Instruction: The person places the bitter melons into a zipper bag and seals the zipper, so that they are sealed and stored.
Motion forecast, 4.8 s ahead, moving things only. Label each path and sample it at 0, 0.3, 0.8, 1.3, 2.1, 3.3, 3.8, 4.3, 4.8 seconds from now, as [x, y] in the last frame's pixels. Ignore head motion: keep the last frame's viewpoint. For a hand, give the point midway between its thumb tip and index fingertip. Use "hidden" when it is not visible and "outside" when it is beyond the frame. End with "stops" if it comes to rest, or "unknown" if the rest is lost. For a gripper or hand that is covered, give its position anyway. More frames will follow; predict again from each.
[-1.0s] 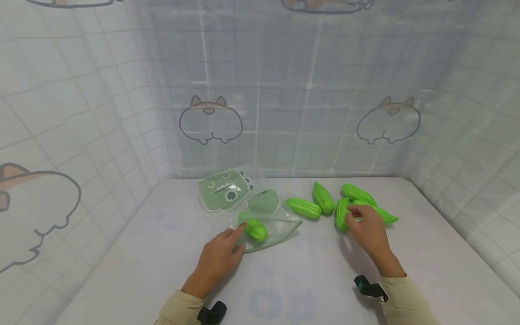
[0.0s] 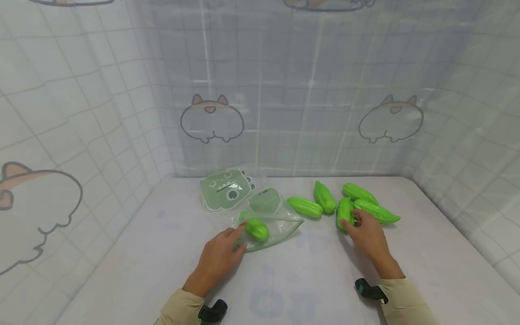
green bitter melon: [344, 214] [345, 214] [345, 214] [346, 214] [346, 209] [335, 208] [329, 210] [326, 211] [316, 216]
right hand: [342, 217] [341, 219] [343, 219] [344, 218] [347, 213] [336, 213] [330, 216] [328, 217] [321, 221]

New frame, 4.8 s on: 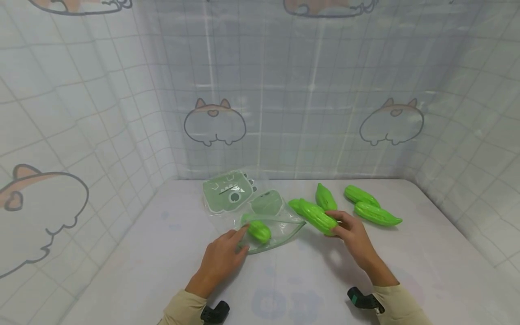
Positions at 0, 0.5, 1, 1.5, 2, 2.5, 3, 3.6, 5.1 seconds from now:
green bitter melon: [318, 218] [309, 229] [302, 238] [296, 240] [292, 238] [289, 237] [287, 236] [285, 234] [276, 229]
right hand: [322, 223] [312, 232] [305, 240] [296, 241] [293, 240] [290, 240] [290, 239] [290, 237] [281, 238]

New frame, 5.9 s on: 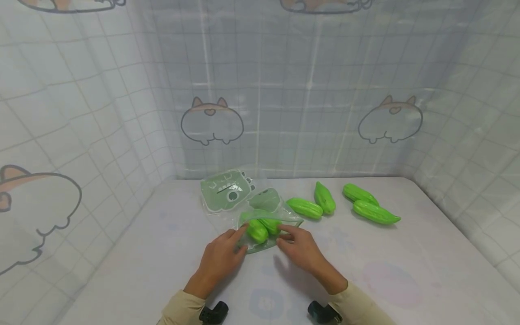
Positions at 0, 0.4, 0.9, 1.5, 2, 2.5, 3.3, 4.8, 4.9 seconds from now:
right hand: [271, 235] [268, 235] [278, 238] [303, 219] [308, 213] [314, 208] [313, 204] [303, 210] [304, 211]

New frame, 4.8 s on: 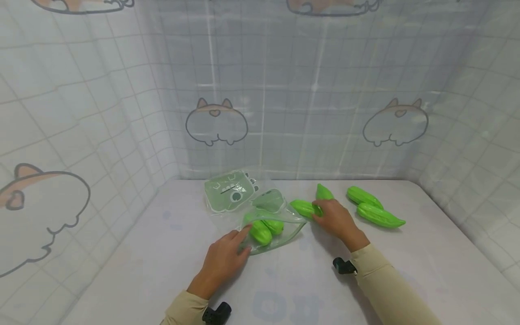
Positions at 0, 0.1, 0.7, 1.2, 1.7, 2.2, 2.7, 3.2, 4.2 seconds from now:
green bitter melon: [308, 210] [308, 210] [315, 209] [322, 212] [322, 218] [317, 221] [312, 224] [306, 232] [297, 245]
right hand: [307, 212] [307, 213] [316, 214] [322, 218] [323, 221] [319, 224] [314, 227] [309, 235] [300, 247]

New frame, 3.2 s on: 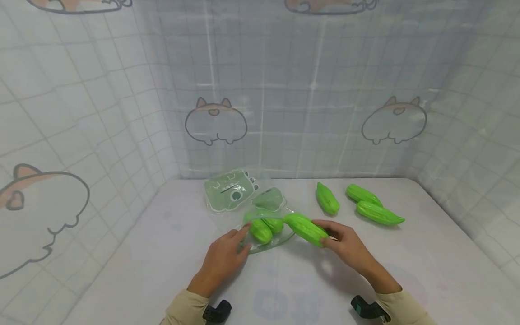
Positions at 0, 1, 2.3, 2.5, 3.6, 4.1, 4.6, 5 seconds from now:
green bitter melon: [306, 230] [297, 243] [285, 246] [284, 246] [278, 242] [275, 239] [271, 237] [268, 236]
right hand: [309, 233] [300, 245] [287, 250] [286, 250] [279, 246] [276, 243] [272, 242] [268, 243]

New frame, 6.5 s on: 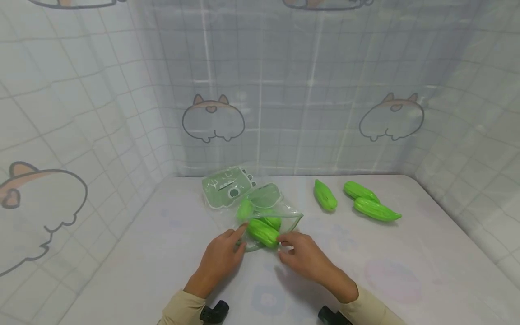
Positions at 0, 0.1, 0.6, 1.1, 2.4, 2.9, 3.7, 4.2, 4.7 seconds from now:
green bitter melon: [263, 233] [262, 233] [255, 228] [251, 226] stops
right hand: [271, 249] [269, 248] [258, 246] [255, 245] [288, 229] [305, 219] [332, 210] [329, 203] [326, 200]

